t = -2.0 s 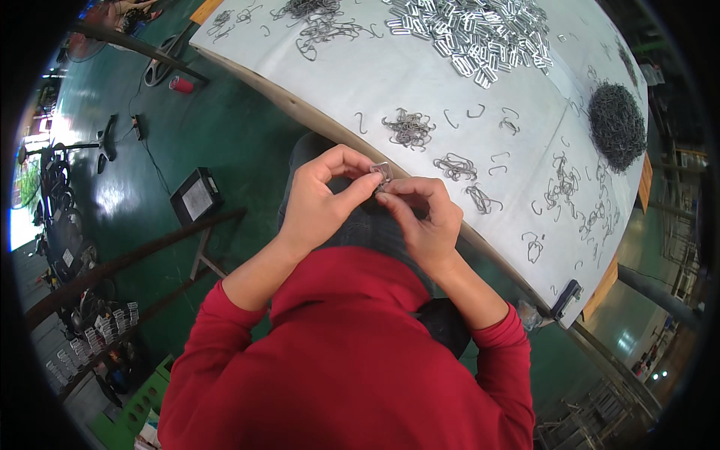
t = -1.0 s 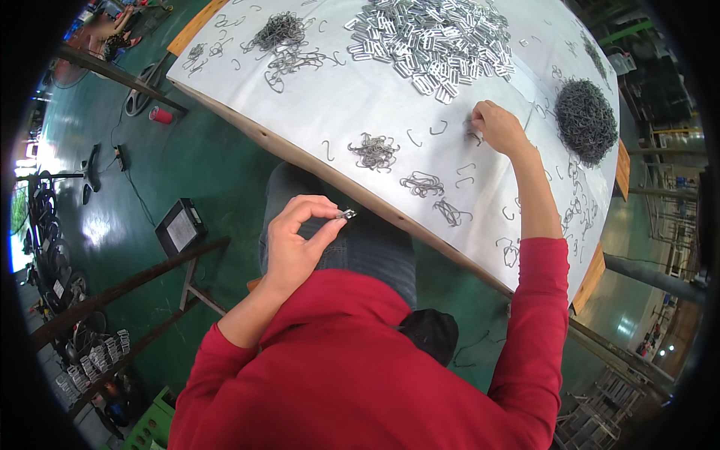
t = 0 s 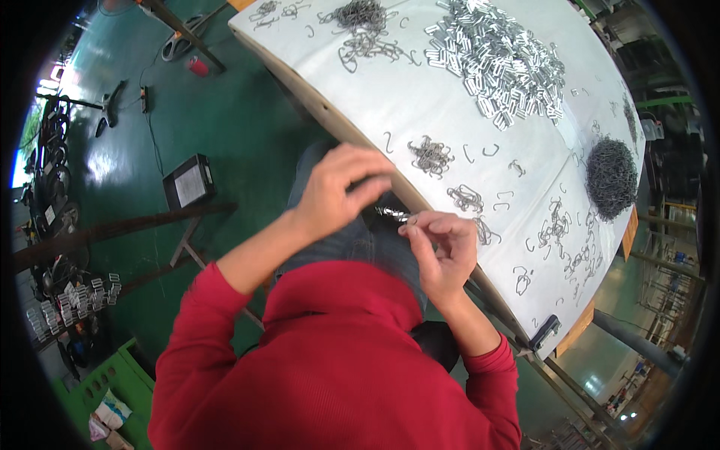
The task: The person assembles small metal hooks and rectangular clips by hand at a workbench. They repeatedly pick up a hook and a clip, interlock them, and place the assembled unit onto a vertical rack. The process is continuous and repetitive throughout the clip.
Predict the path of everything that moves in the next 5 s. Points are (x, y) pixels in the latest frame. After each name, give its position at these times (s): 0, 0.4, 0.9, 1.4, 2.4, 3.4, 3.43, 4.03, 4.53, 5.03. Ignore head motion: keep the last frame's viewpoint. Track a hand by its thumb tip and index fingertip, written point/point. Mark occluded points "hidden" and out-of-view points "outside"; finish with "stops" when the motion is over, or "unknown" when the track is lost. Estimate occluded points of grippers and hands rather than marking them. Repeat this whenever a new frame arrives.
chain of metal clips and hooks: (393, 214) (396, 211) (390, 206) (394, 193) (389, 200) (396, 203) stops
rectangular metal clip: hidden (437, 49) (434, 84) (394, 183) hidden hidden hidden hidden hidden hidden
rectangular metal clip: hidden hidden hidden hidden hidden (435, 53) (435, 53) (435, 53) (438, 63) (445, 86)
small wire hook: hidden hidden hidden hidden (511, 167) (417, 207) (409, 210) hidden hidden hidden
left hand: (384, 178)/(388, 164) (438, 60)/(433, 52) (432, 94)/(431, 87) (387, 189)/(390, 179) (372, 203)/(376, 193) (386, 209)/(391, 195) (387, 210)/(392, 194) (409, 88)/(412, 77) (430, 61)/(426, 55) (432, 87)/(428, 78)
right hand: (412, 230)/(433, 225) (398, 232)/(416, 229) (396, 213)/(413, 207) (394, 206)/(409, 200) (521, 170)/(523, 167) (427, 205)/(424, 204) (420, 209)/(418, 208) (402, 222)/(408, 216) (394, 220)/(398, 213) (393, 219)/(400, 212)

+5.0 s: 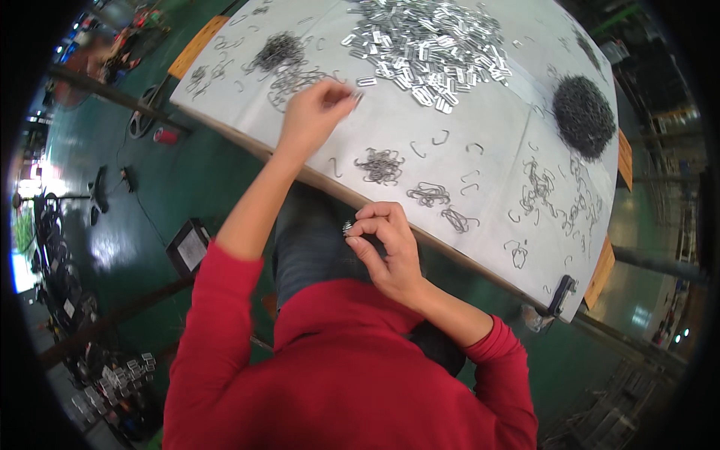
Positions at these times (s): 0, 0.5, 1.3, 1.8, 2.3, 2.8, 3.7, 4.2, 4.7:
chain of metal clips and hooks: (348, 228) (357, 224) (346, 218) (345, 218) (341, 221) (347, 222) (353, 229) (352, 230) (361, 221)
rectangular metal clip: (358, 98) (352, 222) hidden hidden hidden hidden hidden hidden hidden
rectangular metal clip: (367, 82) (367, 82) (367, 82) (367, 82) (367, 82) (367, 82) (367, 82) (367, 82) (375, 120)
small wire hook: hidden hidden hidden hidden (475, 142) (488, 132) (361, 221) hidden hidden
left hand: (353, 101)/(348, 93) (345, 225)/(344, 215) (325, 226)/(325, 217) (325, 226)/(325, 216) (328, 230)/(326, 221) (337, 232)/(336, 224) (346, 236)/(339, 215) (353, 96)/(352, 89) (367, 126)/(366, 120)
right hand: (352, 242)/(355, 234) (358, 238)/(363, 232) (481, 170)/(507, 158) (492, 161)/(498, 164) (481, 142)/(487, 145) (490, 129)/(489, 135) (366, 224)/(375, 208) (374, 242)/(382, 232) (367, 229)/(374, 219)

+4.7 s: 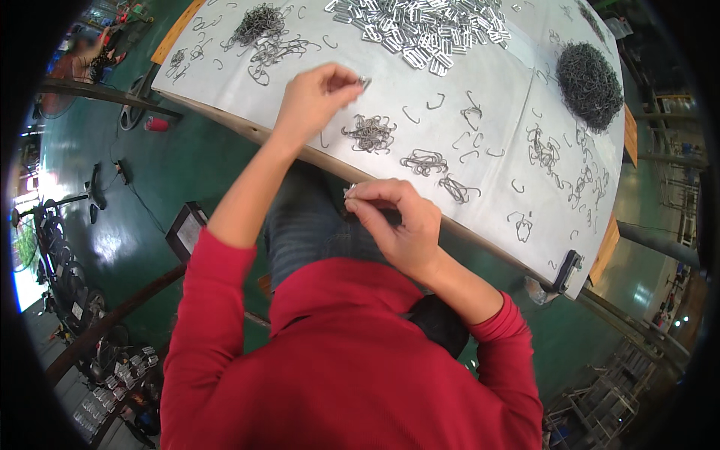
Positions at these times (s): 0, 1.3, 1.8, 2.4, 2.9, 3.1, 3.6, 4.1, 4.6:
chain of metal clips and hooks: (350, 193) (346, 186) (346, 185) (340, 194) (350, 196) (349, 200) (350, 187) (353, 178) (354, 182)
rectangular metal clip: hidden hidden hidden hidden hidden (354, 99) (352, 165) (352, 163) hidden
small wire hook: hidden (466, 101) (353, 179) hidden hidden hidden hidden hidden hidden
left hand: (356, 91)/(355, 85) (340, 196)/(337, 187) (340, 197)/(335, 191) (355, 62)/(352, 57) (362, 38)/(357, 37) (347, 84)/(350, 94) (341, 151)/(353, 144) (344, 170)/(353, 147) (337, 188)/(335, 171)
right hand: (357, 202)/(364, 190) (467, 95)/(474, 98) (362, 178)/(379, 171) (366, 207)/(380, 212) (358, 204)/(368, 209) (363, 189)/(372, 188) (360, 187)/(371, 187) (362, 189)/(368, 186) (515, 143)/(538, 138)

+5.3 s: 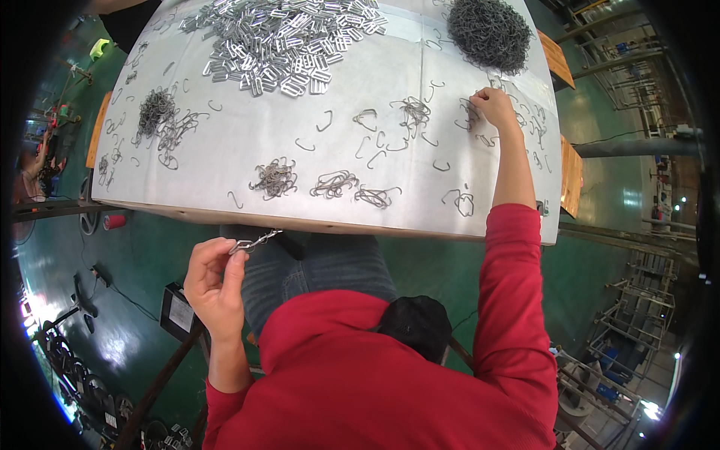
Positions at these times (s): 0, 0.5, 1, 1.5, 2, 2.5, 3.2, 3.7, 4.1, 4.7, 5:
chain of metal clips and hooks: (255, 241) (256, 246) (260, 248) (254, 247) (242, 241) (239, 255) (251, 250) (254, 236) (248, 234) (247, 239) (247, 241)
rectangular metal clip: hidden hidden hidden hidden hidden hidden (263, 83) (249, 225) (246, 228) hidden hidden
small wire hook: hidden hidden hidden (368, 102) (258, 229) (237, 246) hidden hidden hidden hidden hidden
left hand: (236, 254)/(229, 243) (244, 260)/(235, 249) (249, 263)/(242, 252) (249, 256)/(244, 246) (242, 249)/(230, 233) (250, 253)/(221, 233) (268, 91)/(259, 91) (241, 233)/(241, 224) (242, 240)/(238, 231) (239, 247)/(233, 239) (240, 250)/(235, 243)
right hand: (472, 101)/(476, 101) (376, 107)/(385, 99) (386, 114)/(390, 101) (368, 98)/(372, 94) (252, 217)/(252, 196) (244, 239)/(251, 227) (261, 257)/(265, 251) (264, 241)/(269, 234) (258, 241)/(262, 235) (383, 138)/(391, 140) (384, 126)/(391, 127)

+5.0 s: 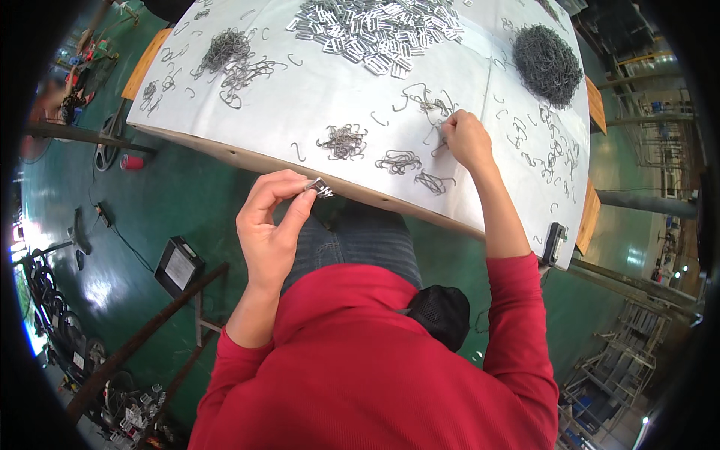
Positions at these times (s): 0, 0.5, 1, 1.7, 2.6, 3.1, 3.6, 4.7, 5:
chain of metal clips and hooks: (319, 188) (337, 168) (346, 146) (282, 211) (287, 197) (307, 153) (239, 137) (84, 357) (127, 429)
small wire hook: (441, 126) (452, 114) (336, 133) hidden hidden hidden hidden hidden hidden
small wire hook: hidden hidden hidden (442, 103) (368, 86) (182, 181) hidden hidden hidden
left hand: (308, 195)/(306, 186) (304, 191)/(303, 180) (288, 190)/(287, 175) (265, 210)/(261, 197) (249, 196)/(245, 181) (201, 190)/(200, 172) (58, 180)/(54, 171) unknown
right hand: (446, 124)/(452, 126) (454, 122)/(454, 114) (343, 142)/(343, 140) (447, 108)/(447, 105) (385, 85)/(383, 88) (200, 148)/(177, 162) unknown

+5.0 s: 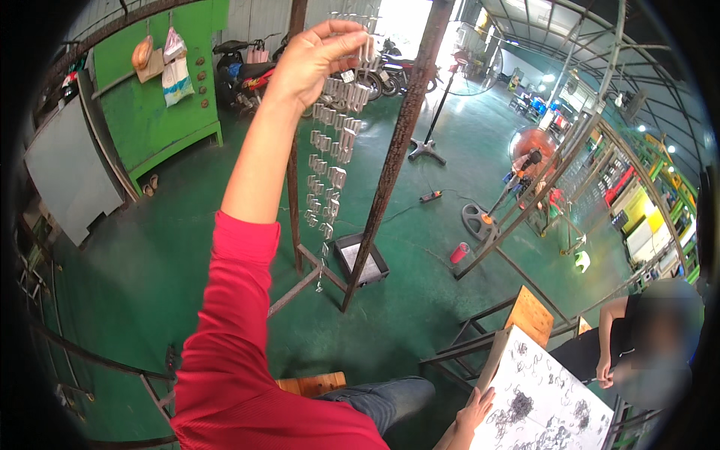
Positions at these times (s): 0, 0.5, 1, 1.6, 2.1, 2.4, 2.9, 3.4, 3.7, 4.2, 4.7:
chain of metal clips and hooks: (339, 174) (290, 119) (303, 107) (333, 143) (307, 181) (307, 181) (316, 191) (305, 185) (304, 179) (293, 175) hidden
left hand: (360, 37)/(361, 30) (297, 3)/outside outside outside (282, 22)/(293, 19) (273, 155)/(275, 152) (319, 227)/(316, 222) (305, 228)/(305, 227) (297, 229)/(297, 227) (291, 232)/(287, 226) (415, 391)/(417, 391)
right hand: (468, 408)/(477, 391) (469, 407)/(479, 391) (472, 410)/(480, 393) (478, 417)/(488, 402) (472, 416)/(484, 396) (470, 414)/(483, 393) unknown

